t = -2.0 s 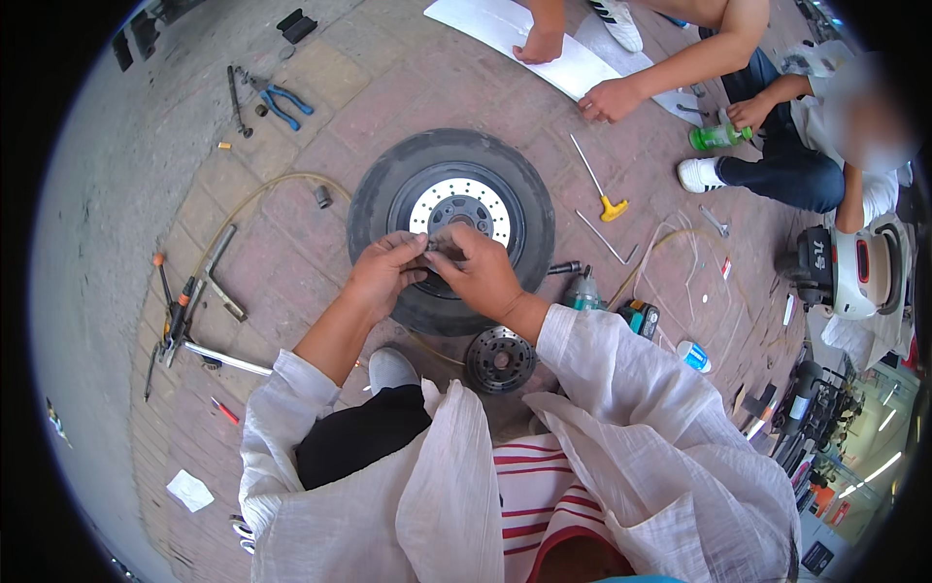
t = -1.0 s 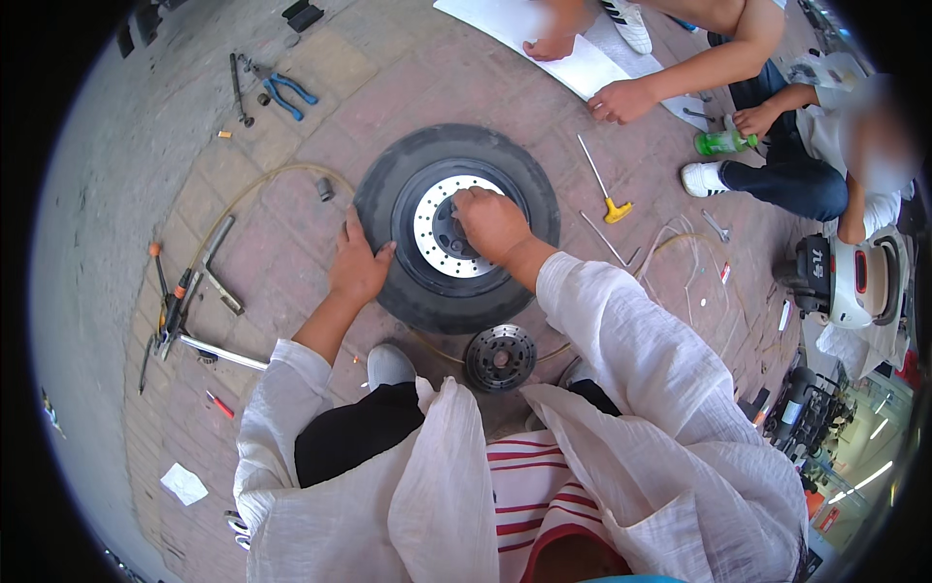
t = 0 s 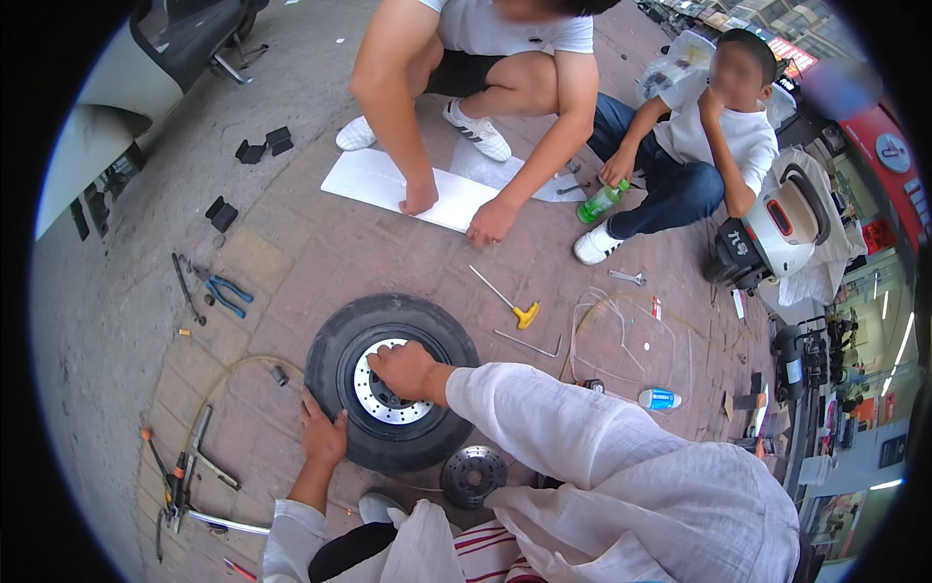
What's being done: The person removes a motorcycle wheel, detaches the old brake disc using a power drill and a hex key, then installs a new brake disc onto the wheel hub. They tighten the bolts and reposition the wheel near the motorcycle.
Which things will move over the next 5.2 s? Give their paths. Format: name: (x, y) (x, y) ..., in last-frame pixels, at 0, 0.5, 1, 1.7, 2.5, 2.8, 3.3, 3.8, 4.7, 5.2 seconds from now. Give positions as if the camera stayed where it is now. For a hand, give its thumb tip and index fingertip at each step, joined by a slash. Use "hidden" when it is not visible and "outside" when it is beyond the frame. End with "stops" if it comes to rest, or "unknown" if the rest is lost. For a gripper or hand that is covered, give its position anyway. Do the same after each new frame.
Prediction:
silver L-shaped hex key: (529, 344) (529, 344) (529, 344) (529, 344) (529, 344) (529, 344) (529, 344) (525, 341) (388, 329) (358, 336)
left hand: (343, 415)/(299, 388) (341, 411)/(298, 386) (342, 411)/(299, 387) (341, 410)/(299, 386) (337, 409)/(295, 387) (337, 408)/(295, 386) (336, 413)/(295, 389) (327, 427)/(293, 411) (340, 418)/(300, 408) (340, 418)/(298, 409)
right hand: (377, 380)/(383, 363) (382, 375)/(394, 356) (376, 379)/(389, 362) (379, 371)/(389, 361) (376, 370)/(382, 362) (376, 371)/(389, 363) (413, 365)/(430, 362) (541, 358)/(541, 350) (398, 351)/(398, 350) (370, 350)/(373, 351)

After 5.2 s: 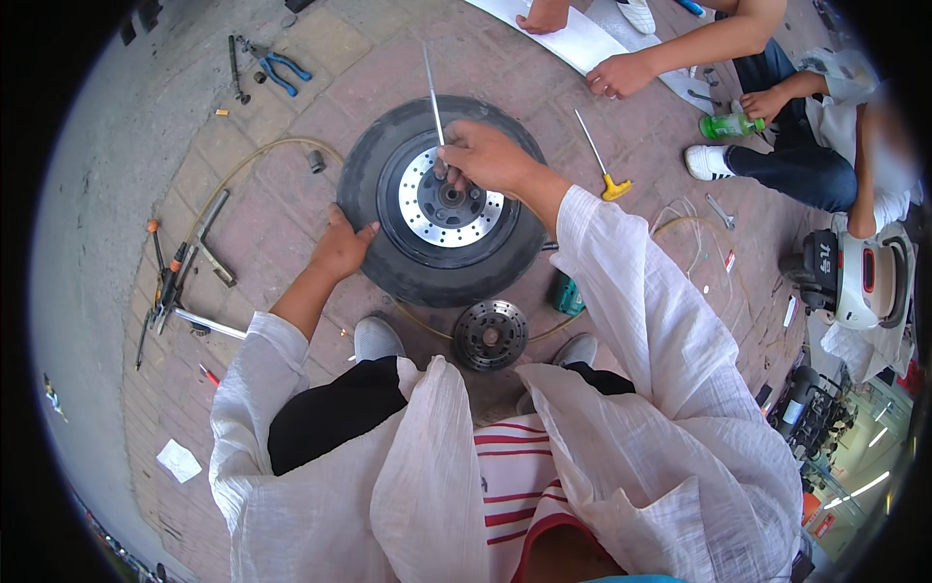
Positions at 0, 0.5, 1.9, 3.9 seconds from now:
silver L-shaped hex key: (435, 109) (442, 130) hidden (502, 173)
left hand: (372, 224)/(328, 204) (374, 223)/(332, 205) (377, 252)/(342, 219) (382, 252)/(342, 220)
right hand: (438, 151)/(440, 154) (464, 119)/(446, 86) (384, 139)/(402, 141) (519, 198)/(544, 191)

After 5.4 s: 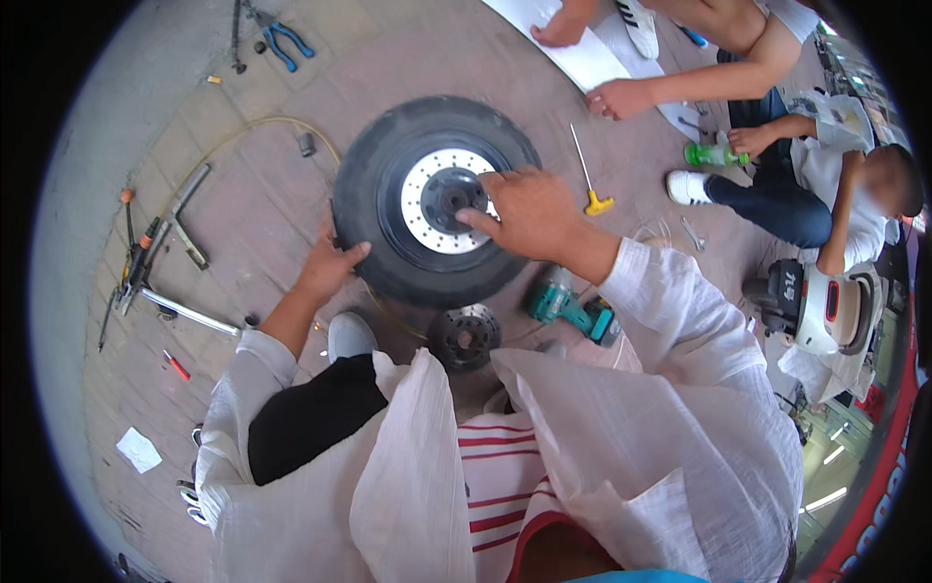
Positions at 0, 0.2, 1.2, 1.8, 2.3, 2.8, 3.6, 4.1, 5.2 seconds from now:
silver L-shaped hex key: (481, 178) (474, 180) (556, 217) (527, 169) (482, 259) (446, 230) (382, 177) (386, 170) (410, 129)
left hand: (372, 248)/(340, 208) (376, 239)/(343, 179) unknown
right hand: (475, 218)/(503, 200) (476, 190)/(487, 190) (472, 229)/(470, 216) (472, 228)/(461, 220) (481, 288)/(491, 283) (465, 219)/(498, 226) (393, 237)/(409, 225) (405, 238)/(411, 215) (419, 200)/(407, 170)

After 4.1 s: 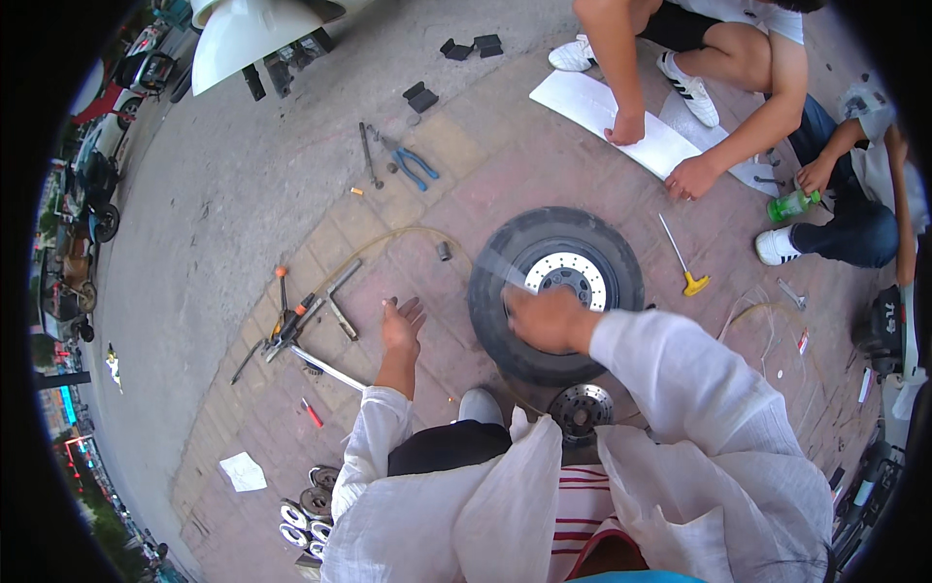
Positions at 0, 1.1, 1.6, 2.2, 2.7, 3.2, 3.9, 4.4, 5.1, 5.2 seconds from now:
silver L-shaped hex key: (505, 273) (521, 239) (581, 340) (542, 356) (536, 365) (599, 302) (638, 251) (614, 308) (536, 329) (573, 254)
left hand: (386, 300)/(397, 298) (411, 289)/(417, 286) (491, 312)/(474, 271) (495, 320)/(459, 280) stops
right hand: (524, 325)/(529, 308) (533, 295)/(522, 272) (601, 374)/(606, 367) (527, 383)/(525, 392) (535, 349)/(536, 348) (602, 308)/(605, 296) (604, 299)/(598, 292) (610, 328)/(625, 326) (555, 340)/(564, 337) (554, 298)/(569, 290)

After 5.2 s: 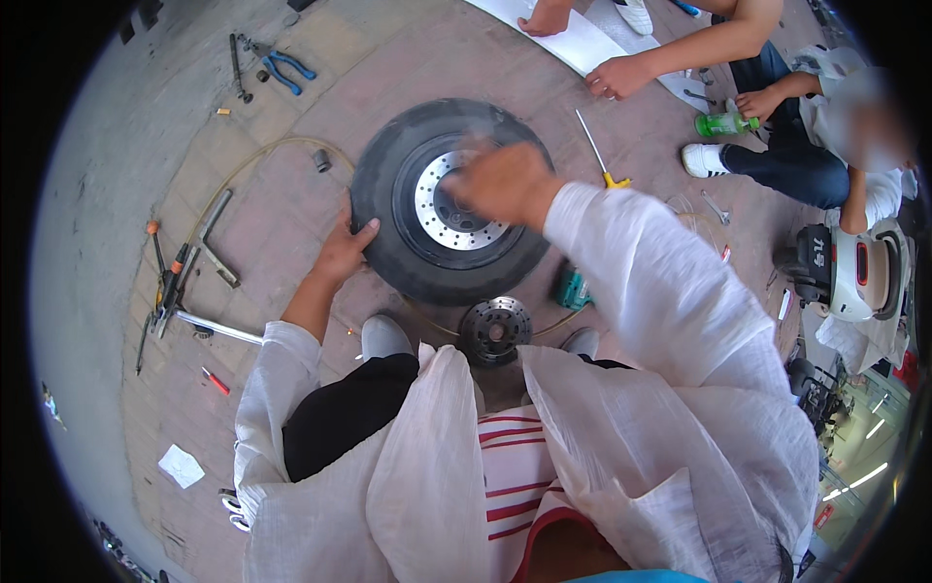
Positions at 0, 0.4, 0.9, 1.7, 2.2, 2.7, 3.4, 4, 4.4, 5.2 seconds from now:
motorcycle wheel with black tire and silver brake disc: (456, 201) (457, 201) (461, 202) (470, 191) (489, 159) (518, 157) (541, 152) (554, 156) (573, 147) (520, 163)
silver L-shaped hex key: (475, 149) (529, 132) (529, 174) (541, 187) (541, 170) (571, 168) (534, 175) (514, 198) (537, 194) (532, 181)
left hand: (376, 223)/(344, 197) (376, 221)/(346, 197) (381, 213)/(343, 184) (406, 162)/(370, 158) (463, 121)/(398, 73) (518, 109)/(437, 43) (555, 121)/(481, 36) (558, 162)/(501, 56) (589, 125)/(563, 38) (513, 138)/(432, 56)
right hand: (454, 202)/(470, 191) (467, 184)/(493, 176) (542, 168)/(548, 140) (530, 198)/(536, 190) (543, 177)/(545, 169) (576, 162)/(559, 170) (532, 170)/(517, 172) (522, 222)/(504, 233) (534, 220)/(512, 237) (525, 177)/(506, 191)

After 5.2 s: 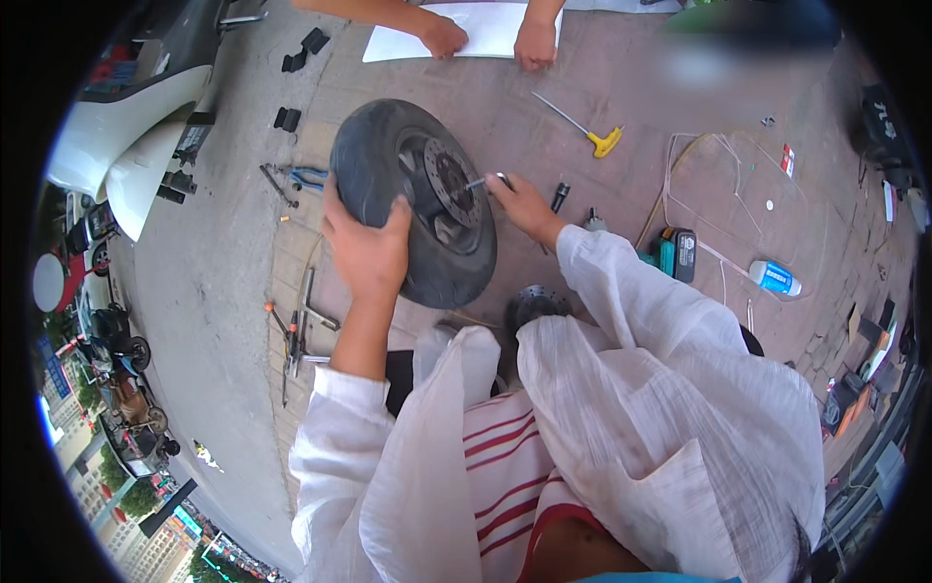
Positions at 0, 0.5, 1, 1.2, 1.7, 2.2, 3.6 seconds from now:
motorcycle wheel with black tire and silver brake disc: (417, 201) (416, 225) (391, 191) (388, 196) (387, 195) (388, 195) (403, 213)
silver L-shaped hex key: (505, 181) (517, 178) (483, 174) (471, 174) (461, 181) (457, 175) (492, 195)
left hand: (391, 193)/(321, 177) (374, 179)/(356, 178) (361, 191)/(308, 190) (348, 188)/(288, 181) (353, 193)/(292, 175) (355, 186)/(291, 174) (407, 225)/(327, 218)
right hand: (490, 183)/(492, 198) (503, 170)/(504, 183) (471, 170)/(473, 175) (458, 172)/(459, 175) (447, 181)/(446, 181) (446, 174)/(447, 182) (494, 203)/(495, 231)

